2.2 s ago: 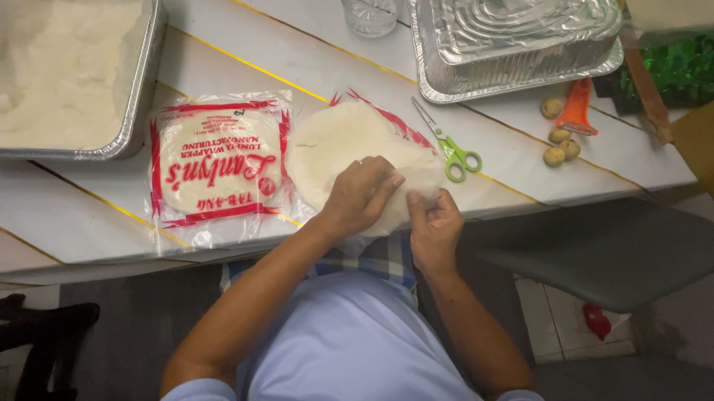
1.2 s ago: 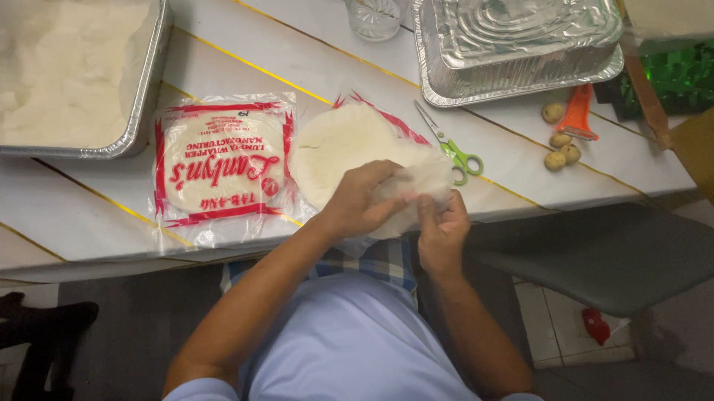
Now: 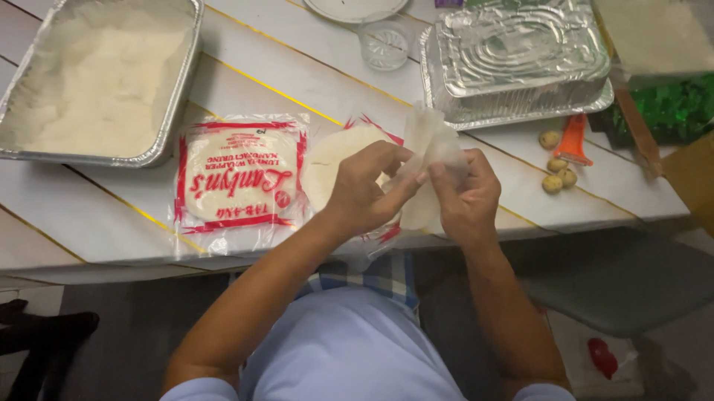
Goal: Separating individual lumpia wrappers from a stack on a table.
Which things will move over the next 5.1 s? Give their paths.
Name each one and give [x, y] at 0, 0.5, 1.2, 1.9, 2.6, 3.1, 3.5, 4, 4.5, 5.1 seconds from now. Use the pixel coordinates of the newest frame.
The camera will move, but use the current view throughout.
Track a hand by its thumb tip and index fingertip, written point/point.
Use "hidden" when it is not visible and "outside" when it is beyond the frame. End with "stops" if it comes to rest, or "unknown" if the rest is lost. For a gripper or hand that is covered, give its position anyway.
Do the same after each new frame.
thin translucent lumpia wrapper: [428, 167] [400, 166] [395, 173] [392, 178] [388, 187] [385, 187] [386, 187] [383, 185] [380, 186] [377, 178]
left hand: [424, 176]/[413, 163] [393, 154]/[389, 155] [374, 151]/[374, 166] [364, 150]/[364, 164] [386, 160]/[384, 168] [370, 157]/[372, 169] [364, 154]/[367, 168] [374, 156]/[372, 171] [360, 150]/[361, 165] [361, 147]/[361, 160]
right hand: [436, 164]/[445, 170] [409, 157]/[418, 159] [413, 155]/[414, 170] [417, 158]/[417, 174] [397, 161]/[404, 166] [401, 159]/[401, 170] [403, 157]/[404, 175] [386, 160]/[400, 153] [391, 161]/[397, 163] [379, 185]/[384, 180]

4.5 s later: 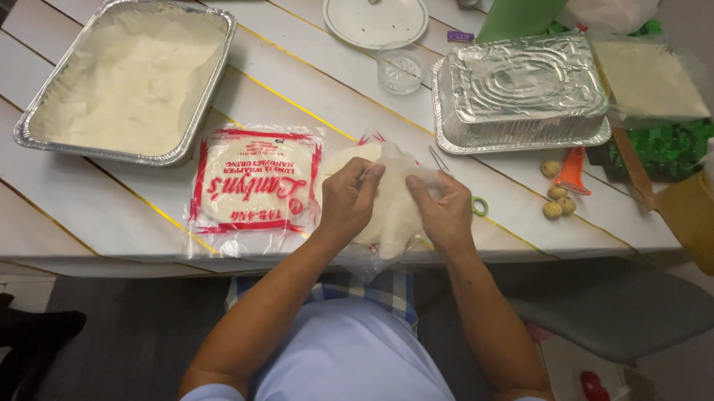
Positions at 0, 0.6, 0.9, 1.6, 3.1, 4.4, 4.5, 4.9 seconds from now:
left hand: [379, 165]/[377, 179] [379, 163]/[377, 175] [381, 173]/[375, 177] [370, 167]/[369, 178] [378, 172]/[369, 176] [366, 169]/[362, 187] [366, 170]/[361, 182] [162, 54]/outside
right hand: [406, 177]/[410, 180] [393, 200]/[397, 196] [406, 188]/[408, 186] [397, 194]/[405, 193] [392, 202]/[400, 194] [412, 188]/[409, 195] [412, 189]/[409, 194] [403, 195]/[404, 191]

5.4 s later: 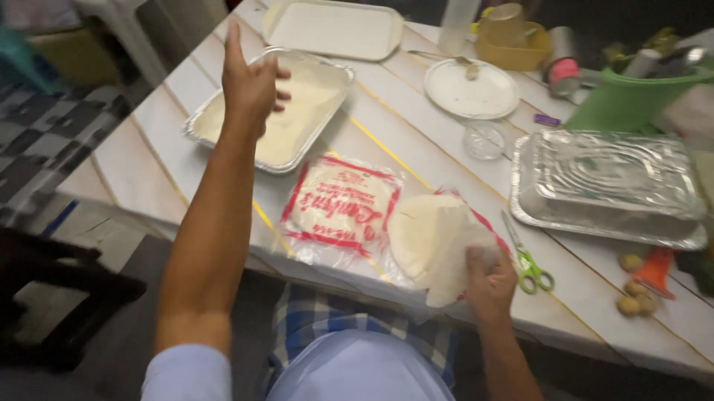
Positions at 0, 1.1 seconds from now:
left hand: [269, 61]/[231, 24] [447, 222]/[446, 195]
right hand: [473, 247]/[474, 243] [491, 243]/[488, 247]

